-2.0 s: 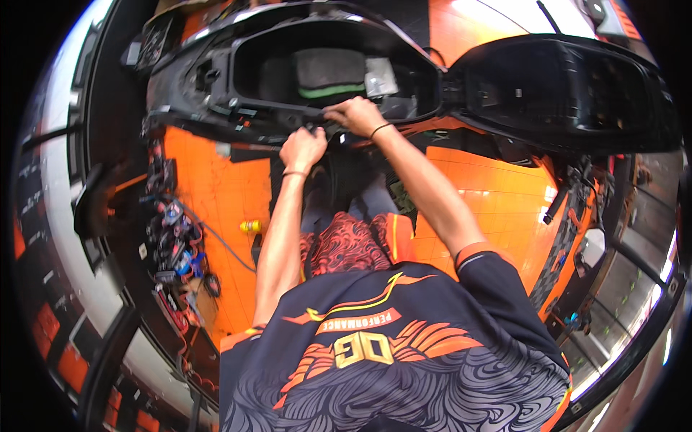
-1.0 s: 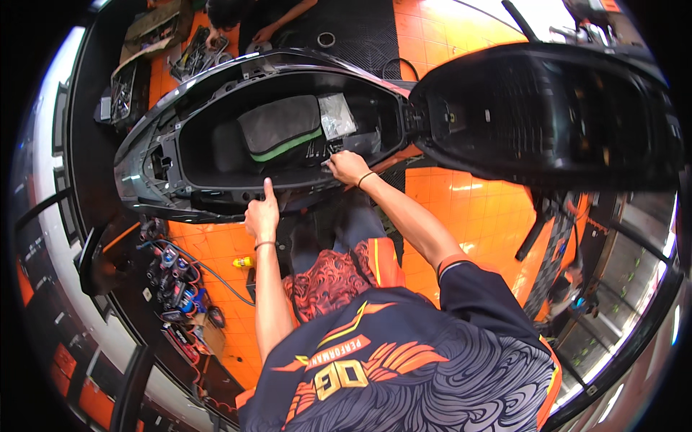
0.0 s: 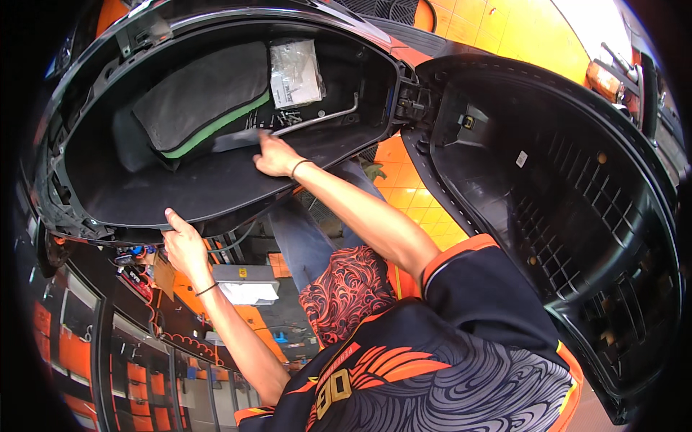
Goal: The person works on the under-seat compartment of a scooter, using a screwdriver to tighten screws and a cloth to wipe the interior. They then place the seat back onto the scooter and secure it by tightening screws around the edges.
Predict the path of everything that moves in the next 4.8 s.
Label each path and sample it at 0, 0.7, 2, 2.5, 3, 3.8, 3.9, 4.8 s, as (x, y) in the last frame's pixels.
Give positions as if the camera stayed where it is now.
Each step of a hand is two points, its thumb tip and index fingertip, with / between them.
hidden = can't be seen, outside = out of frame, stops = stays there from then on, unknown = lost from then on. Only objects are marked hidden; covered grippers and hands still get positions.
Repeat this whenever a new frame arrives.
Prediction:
left hand: (167, 208)/(172, 226) (168, 203)/(172, 225) (168, 201)/(173, 224) (168, 200)/(173, 224) (168, 201)/(172, 225) (165, 212)/(167, 232) (143, 224)/(144, 235) (114, 205)/(118, 212)
right hand: (255, 160)/(265, 130) (354, 104)/(376, 84) (349, 122)/(368, 113) (328, 121)/(343, 108) (318, 132)/(324, 133) (368, 101)/(371, 96) (373, 105)/(376, 102) (369, 115)/(375, 116)

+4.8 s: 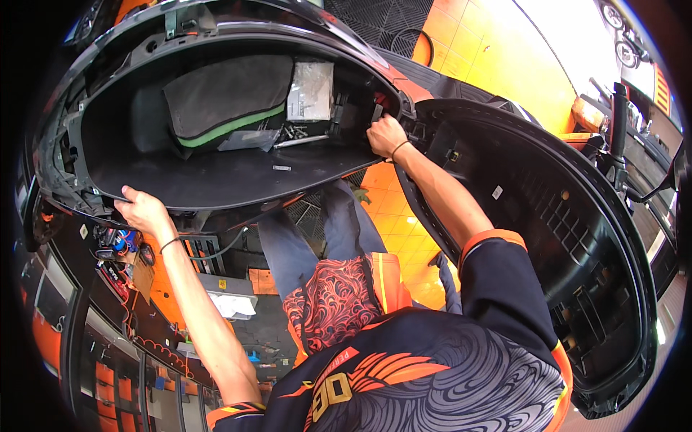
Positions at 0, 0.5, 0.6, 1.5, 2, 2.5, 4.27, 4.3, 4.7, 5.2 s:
left hand: (122, 188)/(122, 198) (119, 186)/(119, 195) (122, 185)/(120, 194) (126, 183)/(122, 187) (134, 168)/(124, 180) (202, 177)/(204, 192) (226, 21)/(212, 29) (225, 22)/(211, 24) (207, 43)/(190, 16) (248, 9)/(210, 1)
right hand: (374, 140)/(378, 141) (350, 125)/(356, 125) (362, 118)/(369, 116) (365, 124)/(369, 126) (340, 129)/(344, 121) (248, 217)/(247, 161) (266, 57)/(277, 32) (268, 51)/(276, 32) (270, 34)/(270, 28) (264, 44)/(272, 25)

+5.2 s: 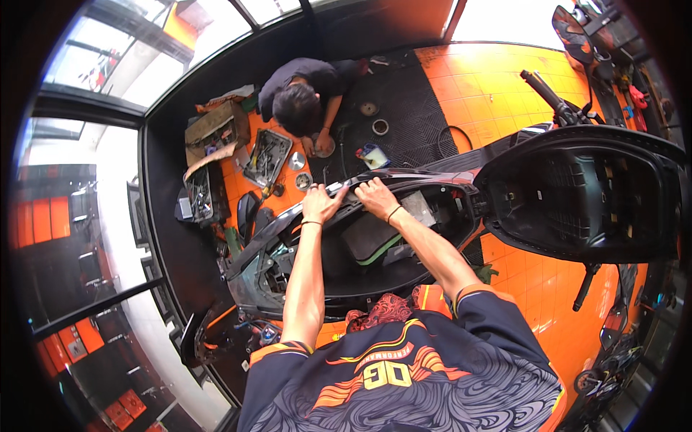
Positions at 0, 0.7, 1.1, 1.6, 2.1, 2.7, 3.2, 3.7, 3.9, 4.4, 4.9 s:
black plastic cover: hidden hidden hidden hidden (436, 217) (442, 219) (347, 251) stops
left hand: (346, 190)/(320, 191) (334, 197)/(340, 199) (340, 200)/(340, 202) (348, 268)/(348, 262) (442, 221)/(432, 202) (440, 222)/(432, 216) (324, 260)/(310, 257) (442, 201)/(437, 198) (441, 194)/(433, 199) (444, 200)/(440, 201) (444, 202)/(441, 203)
right hand: (364, 204)/(362, 192) (365, 197)/(363, 194) (363, 200)/(362, 195) (399, 233)/(408, 220) (434, 253)/(435, 253) (434, 253)/(434, 253) (444, 235)/(444, 232) (460, 201)/(462, 186) stops

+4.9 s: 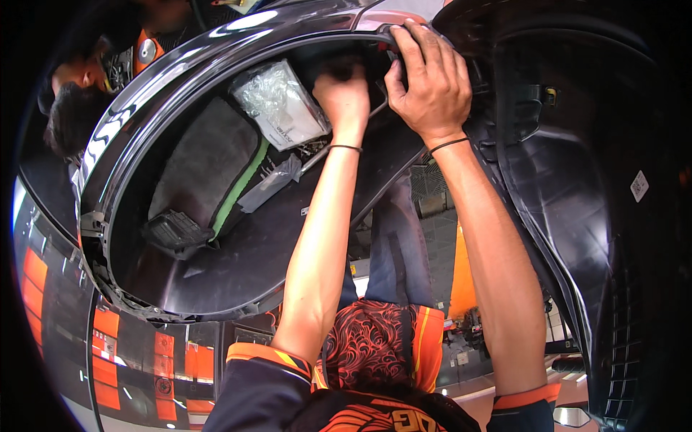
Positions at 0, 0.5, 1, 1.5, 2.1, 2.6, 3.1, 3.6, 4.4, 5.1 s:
left hand: (362, 58)/(354, 59) (372, 49)/(372, 38) (361, 55)/(346, 50) (356, 41)/(351, 37) (353, 38)/(344, 35) (355, 51)/(345, 49) (365, 52)/(360, 45) (371, 58)/(366, 52) (375, 62)/(372, 58) (376, 63)/(368, 56)

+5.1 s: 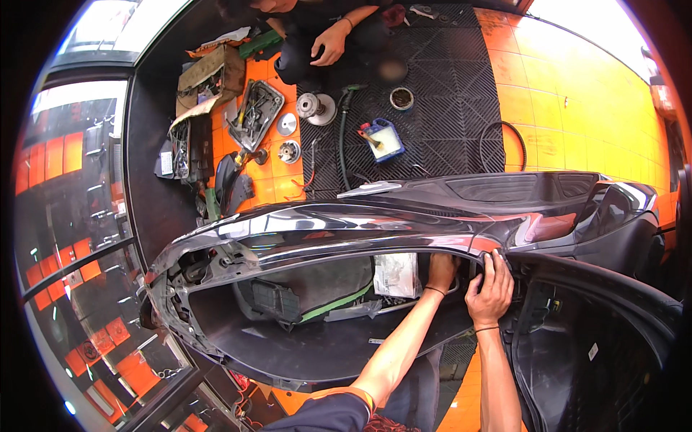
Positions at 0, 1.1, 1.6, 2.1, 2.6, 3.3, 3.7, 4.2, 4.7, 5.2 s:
left hand: (457, 255)/(454, 248) (452, 256)/(451, 251) (455, 256)/(451, 248) (461, 252)/(459, 243) (466, 259)/(461, 250) (464, 254)/(461, 242) (470, 250)/(465, 236) (469, 248)/(463, 237) (465, 246)/(458, 236) (465, 247)/(456, 233)

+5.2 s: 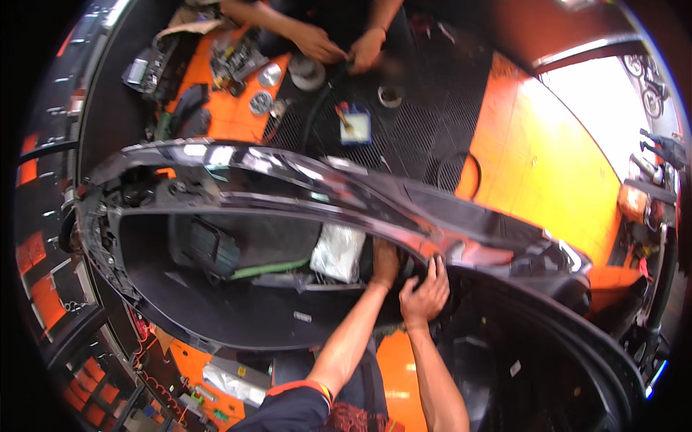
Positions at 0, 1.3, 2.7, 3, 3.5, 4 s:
left hand: (404, 249)/(398, 234) (157, 296)/(161, 287) stops
right hand: (420, 278)/(435, 259) (403, 234)/(410, 241) (402, 233)/(410, 236) (404, 232)/(407, 238) (405, 231)/(408, 233) (406, 231)/(411, 238)

